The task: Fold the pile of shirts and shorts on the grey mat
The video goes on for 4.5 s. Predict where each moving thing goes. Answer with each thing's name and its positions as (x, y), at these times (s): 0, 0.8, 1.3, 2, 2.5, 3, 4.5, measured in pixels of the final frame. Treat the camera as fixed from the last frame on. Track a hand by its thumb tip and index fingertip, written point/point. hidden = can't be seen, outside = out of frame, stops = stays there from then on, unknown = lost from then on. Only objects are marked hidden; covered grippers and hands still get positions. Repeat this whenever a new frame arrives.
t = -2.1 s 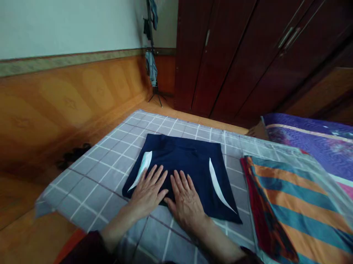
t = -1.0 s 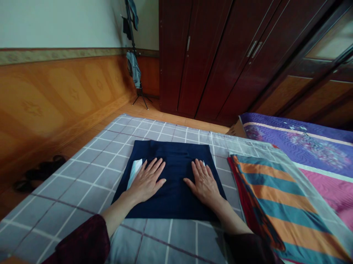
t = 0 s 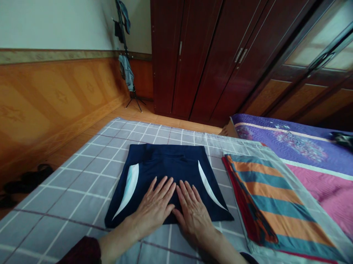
navy garment with white stripes: (168, 173) (168, 173) (168, 173) (168, 180) (170, 177) (171, 176) (172, 182)
left hand: (172, 205)/(179, 186) (142, 214)/(148, 191) (171, 171)/(172, 154) (135, 146)/(133, 149) (136, 143)/(136, 140) (133, 143)/(132, 142) (138, 150)/(138, 141)
right hand: (177, 209)/(175, 188) (198, 208)/(203, 188) (188, 191)/(193, 173) (202, 153)/(208, 147) (202, 147)/(204, 149) (207, 147)/(207, 149) (205, 147)/(207, 143)

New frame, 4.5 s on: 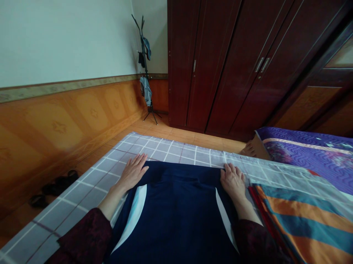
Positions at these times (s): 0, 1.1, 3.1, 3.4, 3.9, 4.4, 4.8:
navy garment with white stripes: (181, 210) (181, 210) (149, 203) (148, 209) stops
left hand: (147, 168)/(148, 157) (147, 204)/(152, 187) (132, 189)/(138, 171) (140, 191)/(145, 170) (145, 192)/(149, 166) (141, 180)/(144, 167) (136, 169)/(137, 158)

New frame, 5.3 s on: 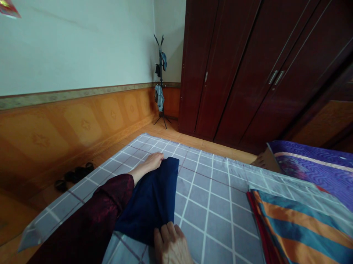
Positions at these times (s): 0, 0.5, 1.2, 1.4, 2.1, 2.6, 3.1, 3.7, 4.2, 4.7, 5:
left hand: (160, 161)/(164, 162) (180, 174)/(180, 169) (183, 186)/(184, 172) (174, 175)/(172, 163) (154, 163)/(155, 156) (156, 189)/(158, 174) (113, 222)/(113, 222) (111, 223)/(119, 213) (110, 229)/(119, 222) (121, 230)/(126, 225) (141, 226)/(147, 209)
right hand: (158, 233)/(155, 239) (153, 238)/(151, 243) (150, 242)/(153, 249) (151, 244)/(153, 250) (157, 241)/(154, 241) (156, 245)/(152, 245) (155, 237)/(153, 242) (159, 240)/(153, 242) (154, 241)/(156, 254) (155, 241)/(157, 251) (160, 235)/(155, 238)

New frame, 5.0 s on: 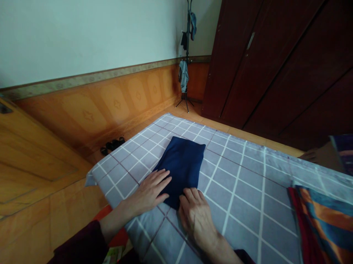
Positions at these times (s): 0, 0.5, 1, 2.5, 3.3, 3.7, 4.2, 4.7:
left hand: (166, 192)/(171, 180) (178, 195)/(185, 176) (182, 173)/(185, 156) (191, 165)/(193, 149) (189, 166)/(187, 149) (192, 168)/(187, 149) (191, 168)/(187, 149) (185, 161)/(188, 150)
right hand: (184, 203)/(179, 204) (184, 201)/(183, 207) (176, 203)/(182, 180) (176, 200)/(184, 179) (184, 154)/(192, 145) (188, 148)/(194, 143) (181, 143)/(186, 136) (183, 159)/(187, 147)

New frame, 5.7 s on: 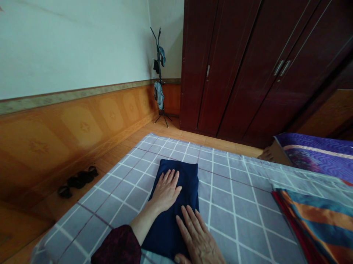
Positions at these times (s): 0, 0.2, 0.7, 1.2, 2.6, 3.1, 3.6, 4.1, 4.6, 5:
navy garment with white stripes: (173, 207) (173, 207) (173, 207) (173, 207) (174, 209) (180, 216) (195, 237) (213, 243) (214, 243) outside
left hand: (179, 187)/(178, 172) (185, 192)/(187, 175) (173, 170)/(171, 160) (171, 175)/(170, 165) (153, 226)/(150, 218) (155, 240)/(155, 239) outside (177, 193)/(171, 189) (188, 196)/(182, 192) (306, 192)/(278, 179)
right hand: (177, 258)/(175, 219) (177, 259)/(175, 219) (178, 263)/(176, 219) (179, 262)/(176, 219) (198, 245)/(197, 246) (205, 247)/(200, 244) (225, 250)/(218, 246) outside/(250, 250) outside unknown

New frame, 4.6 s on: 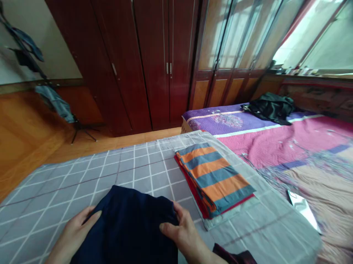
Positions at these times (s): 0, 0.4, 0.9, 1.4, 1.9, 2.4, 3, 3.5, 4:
navy garment with white stripes: (130, 229) (186, 192) (212, 177) stops
left hand: (102, 208)/(101, 208) (160, 150)/(156, 148) (190, 143)/(191, 140) (209, 153)/(206, 146) (204, 150)/(199, 144) (210, 147)/(207, 146) (211, 168)/(207, 154) (211, 174)/(205, 160) (216, 191)/(211, 174)
right hand: (159, 228)/(157, 208) (227, 195)/(217, 177) (249, 196)/(256, 183) (210, 168)/(213, 155) (209, 169)/(219, 157) (210, 168)/(219, 157) (216, 165)/(220, 156) (212, 161)/(217, 157) unknown

